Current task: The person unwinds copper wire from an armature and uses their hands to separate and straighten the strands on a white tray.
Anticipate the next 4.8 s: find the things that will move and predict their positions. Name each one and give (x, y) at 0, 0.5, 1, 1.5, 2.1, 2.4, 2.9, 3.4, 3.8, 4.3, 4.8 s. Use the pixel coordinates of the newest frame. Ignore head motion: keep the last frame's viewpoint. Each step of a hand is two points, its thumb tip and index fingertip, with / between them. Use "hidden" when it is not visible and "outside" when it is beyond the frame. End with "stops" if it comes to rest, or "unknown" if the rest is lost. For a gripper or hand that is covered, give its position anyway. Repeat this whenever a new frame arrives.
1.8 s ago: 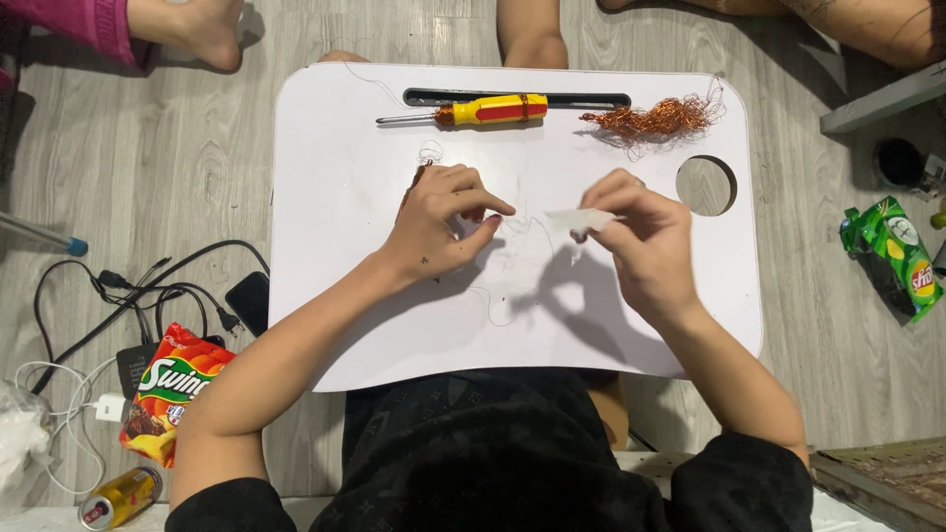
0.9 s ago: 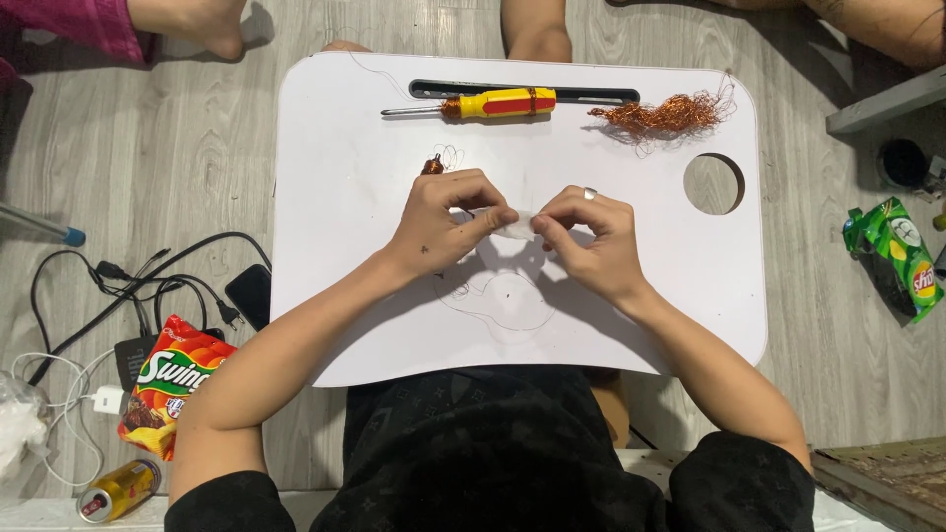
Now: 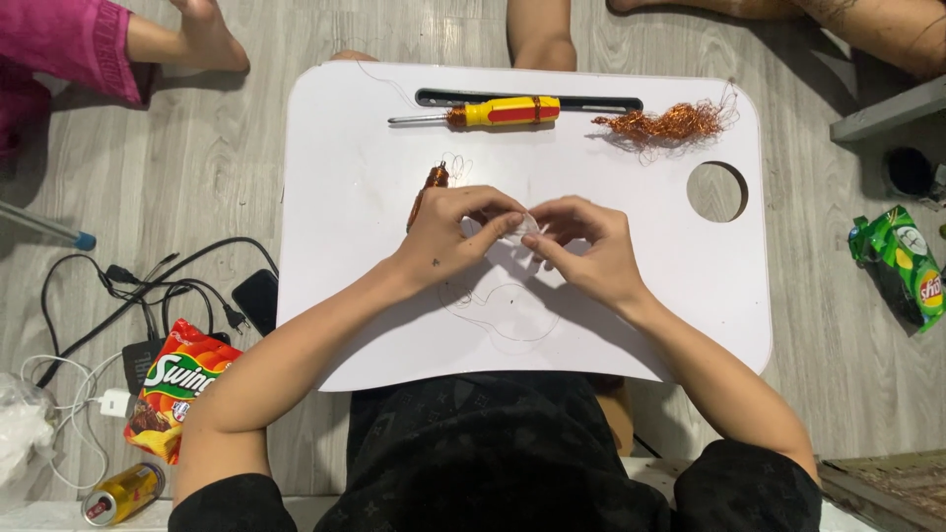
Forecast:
left hand: (522, 214)/(527, 212) (527, 223)/(528, 215) (521, 216)/(527, 210) (520, 219)/(528, 211) (510, 213)/(512, 212) (509, 219)/(504, 224) (511, 212)/(510, 214) (518, 227)/(511, 230) stops
right hand: (526, 237)/(526, 220) (529, 236)/(522, 224) (545, 218)/(540, 201) (541, 219)/(540, 210) (539, 223)/(530, 211) (541, 224)/(531, 219) (537, 218)/(527, 213) (532, 227)/(535, 234) (531, 224)/(535, 236) (530, 229)/(536, 235) (540, 227)/(533, 232)

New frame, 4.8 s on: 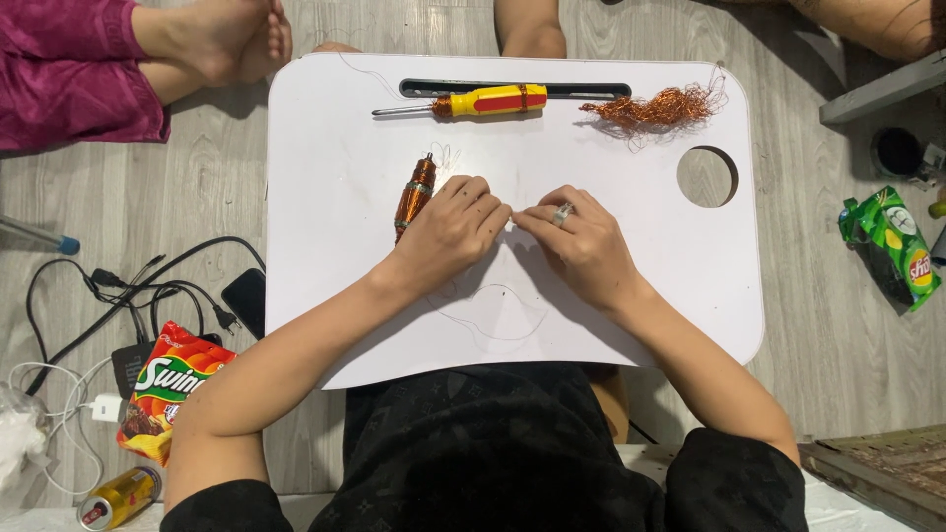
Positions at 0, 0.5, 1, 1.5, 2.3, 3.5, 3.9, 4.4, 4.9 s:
small piece of white paper: (510, 223) (510, 237) (516, 230) (507, 229) (513, 226) (519, 251) (518, 242) (526, 237) (526, 232)
left hand: (500, 220)/(493, 220) (498, 227)/(490, 231) (503, 228)/(501, 226) (500, 216)/(493, 219) (516, 217)/(506, 222) (533, 262)/(528, 243) (534, 254)/(528, 239) (523, 241)/(518, 234) (523, 236)/(520, 232)
right hand: (529, 218)/(522, 223) (526, 223)/(531, 230) (525, 218)/(522, 230) (523, 224)/(523, 224) (521, 218)/(519, 217) (520, 253)/(510, 244) (522, 243)/(516, 251) (533, 234)/(529, 239) (533, 231)/(531, 228)

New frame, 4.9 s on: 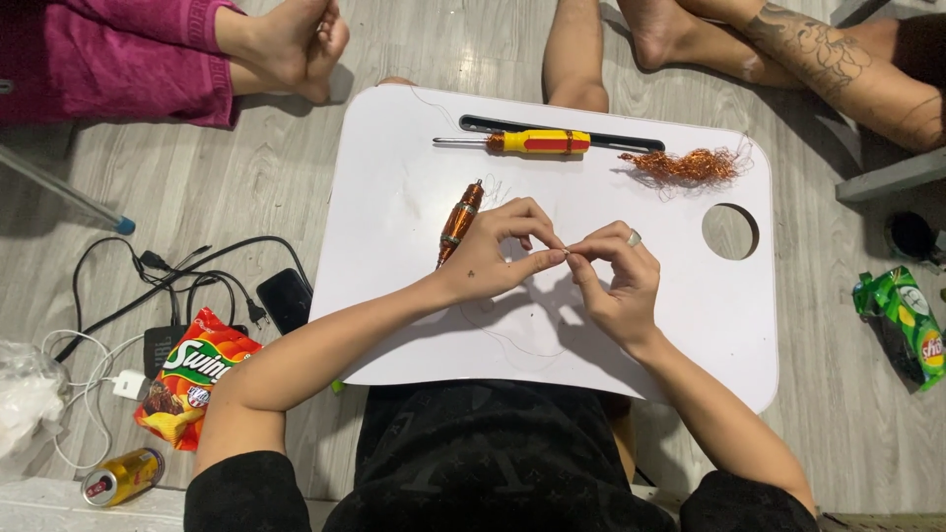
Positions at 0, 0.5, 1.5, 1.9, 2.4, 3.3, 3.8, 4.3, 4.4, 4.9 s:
left hand: (563, 256)/(561, 252) (563, 305)/(565, 290) (552, 264)/(547, 261) (552, 253)/(538, 251) (548, 240)/(539, 242) (554, 255)/(538, 244) (559, 262)/(543, 261) (553, 257)/(542, 248) (553, 257)/(540, 250) (555, 252)/(534, 248)
right hand: (572, 253)/(571, 250) (555, 301)/(556, 276) (560, 257)/(562, 263) (552, 254)/(556, 259) (552, 247)/(556, 239) (558, 254)/(559, 261) (563, 254)/(561, 274) (556, 253)/(558, 248) (557, 252)/(557, 251) (553, 255)/(555, 261)

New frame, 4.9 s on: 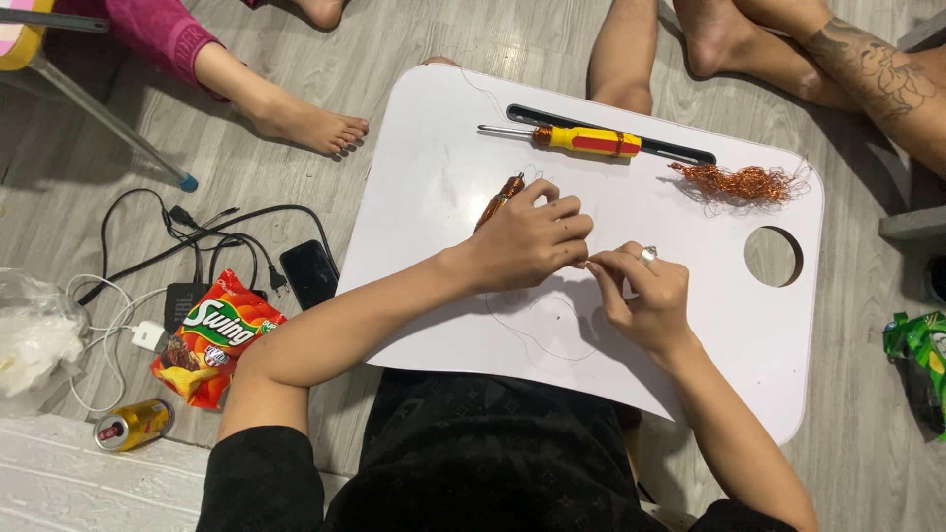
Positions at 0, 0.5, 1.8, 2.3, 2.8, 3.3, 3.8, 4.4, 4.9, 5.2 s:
thin loose copper wire strand: (542, 321) (542, 326) (545, 323) (545, 324) (542, 331) (541, 338) (554, 342) (551, 336) stops
left hand: (596, 258)/(574, 251) (604, 271)/(587, 268) (598, 250)/(590, 255) (599, 259)/(588, 265) (596, 249)/(578, 265) (592, 244)/(590, 253) (607, 257)/(618, 262) (591, 261)/(614, 252) (567, 258)/(598, 254) (565, 259)/(592, 257)
right hand: (593, 261)/(594, 267) (600, 275)/(596, 285) (587, 267)/(591, 261) (573, 275)/(573, 255) (570, 277)/(573, 243) (588, 254)/(598, 230) (602, 255)/(613, 251) (603, 249)/(612, 232) (611, 261)/(658, 237) (629, 251)/(727, 212)

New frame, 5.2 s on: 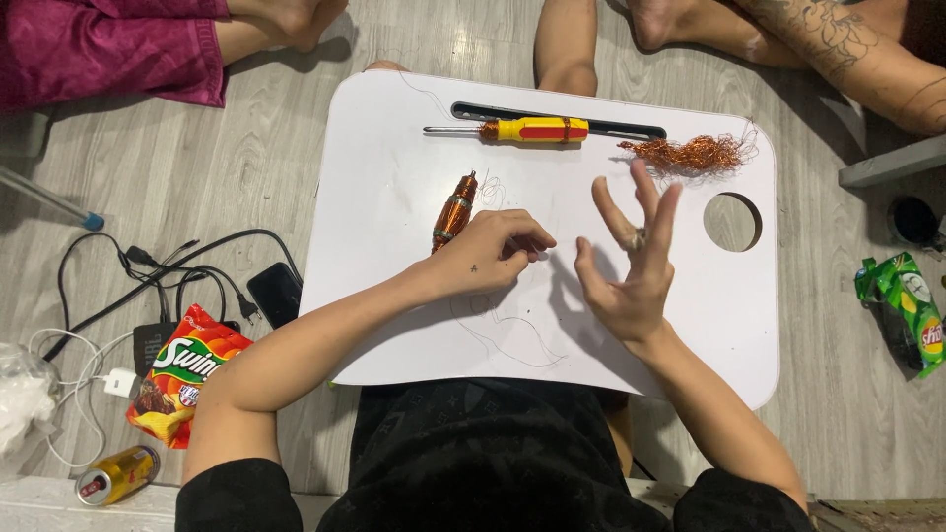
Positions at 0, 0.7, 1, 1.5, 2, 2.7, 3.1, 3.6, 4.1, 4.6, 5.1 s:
copper-wound armature: (454, 214) (454, 214) (454, 214) (454, 214) (468, 204) (499, 229) (517, 244) (518, 239) (511, 227) (502, 243) (530, 259)
thin loose copper wire strand: (514, 334) (513, 334) (512, 333) (509, 320) (509, 320) (485, 338) (506, 343) (506, 347) (510, 329) (503, 344) (509, 358)
left hand: (523, 253)/(550, 247) (527, 254)/(547, 250) (525, 255)/(546, 251) (498, 202)/(534, 200) (469, 217)/(453, 193) (507, 239)/(507, 207) (528, 249)/(540, 214) (527, 251)/(535, 216) (518, 237)/(528, 201) (512, 249)/(518, 215) (536, 259)/(547, 234)
right hand: (581, 239)/(663, 191) (557, 249)/(550, 212) (557, 250)/(550, 213) (568, 239)/(545, 228) (559, 239)/(546, 230) (543, 248)/(546, 226) (559, 263)/(570, 227) (553, 267)/(565, 236) (541, 262)/(557, 209) (530, 282)/(535, 242) (529, 268)/(549, 269)

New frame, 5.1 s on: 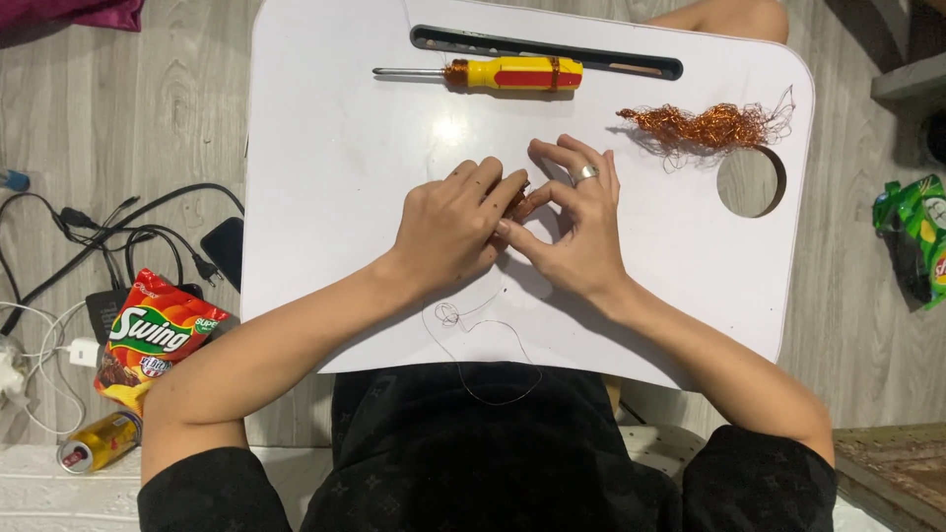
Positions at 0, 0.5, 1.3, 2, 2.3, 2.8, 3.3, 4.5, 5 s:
copper-wound armature: (498, 214) (460, 158) (504, 205) (472, 170) (475, 177) (505, 204) (447, 150) (405, 169) (405, 169)
thin loose copper wire strand: (476, 331) (553, 280) (474, 318) (525, 220) (503, 270) (439, 321) (534, 170) (506, 264) (535, 293)
left hand: (506, 213)/(518, 181) (481, 167)/(490, 118) (527, 217)/(539, 177) (504, 180)/(508, 137) (505, 180)/(512, 144) (524, 202)/(545, 185) (461, 166)/(460, 135) (370, 115)/(401, 87) (531, 232)/(548, 190)
right hand: (497, 226)/(522, 224) (631, 157)/(611, 174) (526, 260)/(549, 178) (588, 332)/(541, 251) (565, 340)/(524, 282) (527, 230)/(544, 211) (563, 208)/(560, 205) (590, 186)/(588, 151) (566, 199)/(569, 161)

